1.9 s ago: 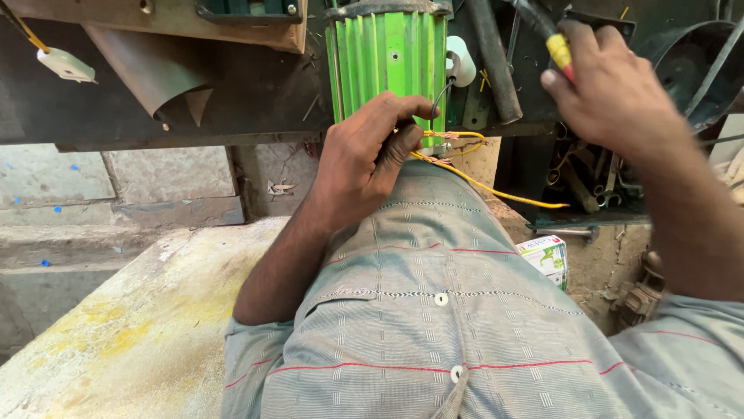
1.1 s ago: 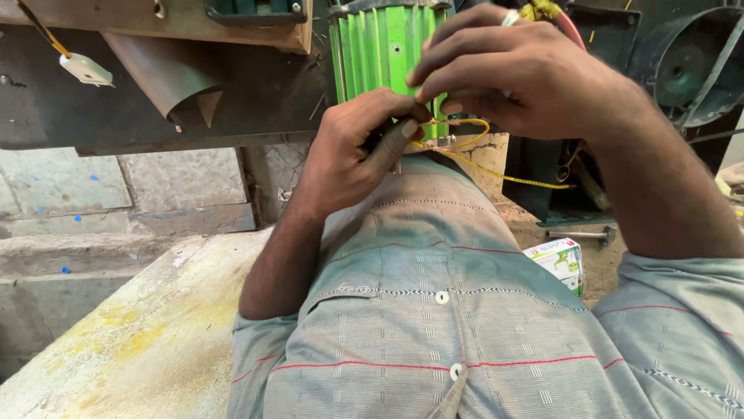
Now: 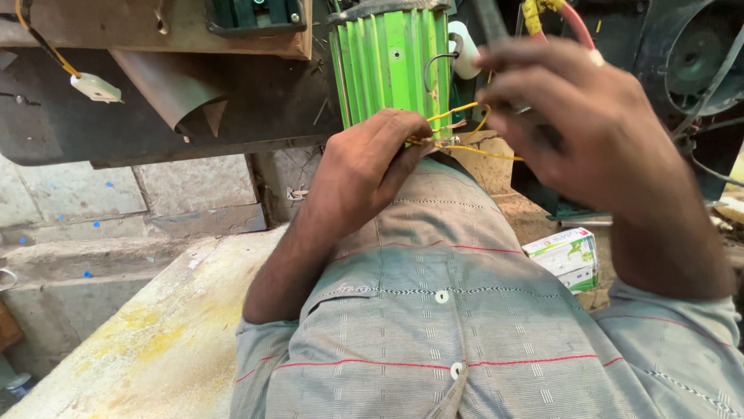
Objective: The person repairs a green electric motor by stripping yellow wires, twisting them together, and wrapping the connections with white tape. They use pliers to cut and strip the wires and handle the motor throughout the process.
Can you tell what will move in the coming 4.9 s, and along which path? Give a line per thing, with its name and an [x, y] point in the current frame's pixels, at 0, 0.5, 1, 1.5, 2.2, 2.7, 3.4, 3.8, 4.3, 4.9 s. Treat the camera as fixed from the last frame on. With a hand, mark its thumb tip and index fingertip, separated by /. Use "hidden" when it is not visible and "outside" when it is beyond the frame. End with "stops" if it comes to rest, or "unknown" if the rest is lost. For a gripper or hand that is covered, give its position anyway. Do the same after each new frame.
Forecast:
long yellow wire: [494, 155] [450, 141] [486, 156] [481, 99] [513, 65] [492, 94] [503, 96] [511, 98] [496, 86] [447, 153]
looped yellow motor wire: [467, 107] [473, 87] [466, 85] [450, 91] [454, 90] [467, 94] [463, 91] [468, 86] stops
left hand: [429, 148]/[426, 121] [400, 122]/[398, 97] [429, 127]/[415, 116] [415, 137]/[418, 116] [424, 147]/[413, 123] [416, 141]/[435, 126] [425, 145]/[430, 125] [412, 147]/[433, 133] [422, 150]/[433, 136] [415, 148]/[432, 130]
right hand: [490, 125]/[488, 104] [476, 163]/[464, 139] [480, 165]/[461, 147] [479, 127]/[459, 117] [454, 134]/[442, 123] [450, 138]/[448, 134] [449, 151]/[449, 142] [456, 147]/[449, 144] [454, 147]/[442, 136] [456, 148]/[454, 150]

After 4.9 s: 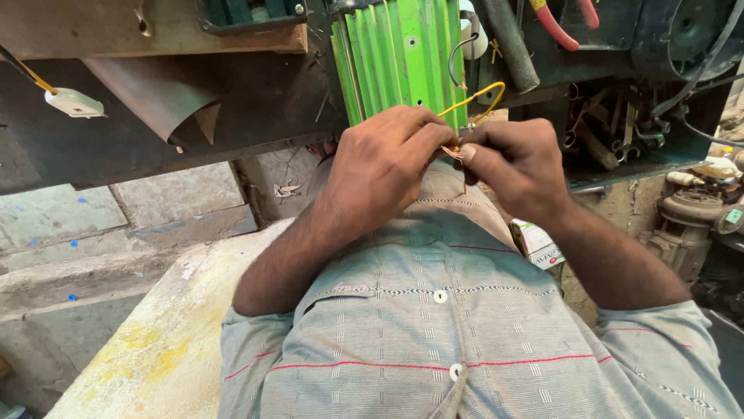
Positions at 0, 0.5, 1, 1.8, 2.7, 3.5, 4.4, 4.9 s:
long yellow wire: [460, 157] [454, 143] [479, 154] [495, 197] [461, 142] [461, 139] [458, 144] [485, 143]
looped yellow motor wire: [487, 88] [491, 87] [494, 91] [498, 82] [501, 87] stops
left hand: [428, 154]/[446, 135] [445, 150]/[449, 135] [446, 150]/[448, 134] [441, 146]/[449, 126] [450, 146]/[452, 131] stops
right hand: [468, 150]/[465, 152] [467, 149]/[475, 136] [484, 149]/[487, 133] [471, 146]/[469, 139] [474, 142]/[481, 136] [471, 144]/[474, 129] [472, 145]/[474, 139] [484, 155]/[490, 127]

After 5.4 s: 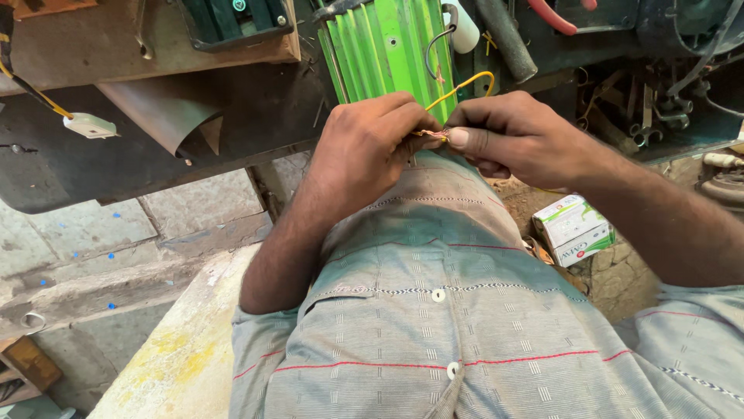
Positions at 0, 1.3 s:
looped yellow motor wire: [477, 77] [428, 115]
black capacitor wire: [427, 51] [446, 67]
left hand: [430, 140]/[428, 126] [409, 115]/[409, 105]
right hand: [451, 143]/[452, 145] [441, 112]/[466, 101]

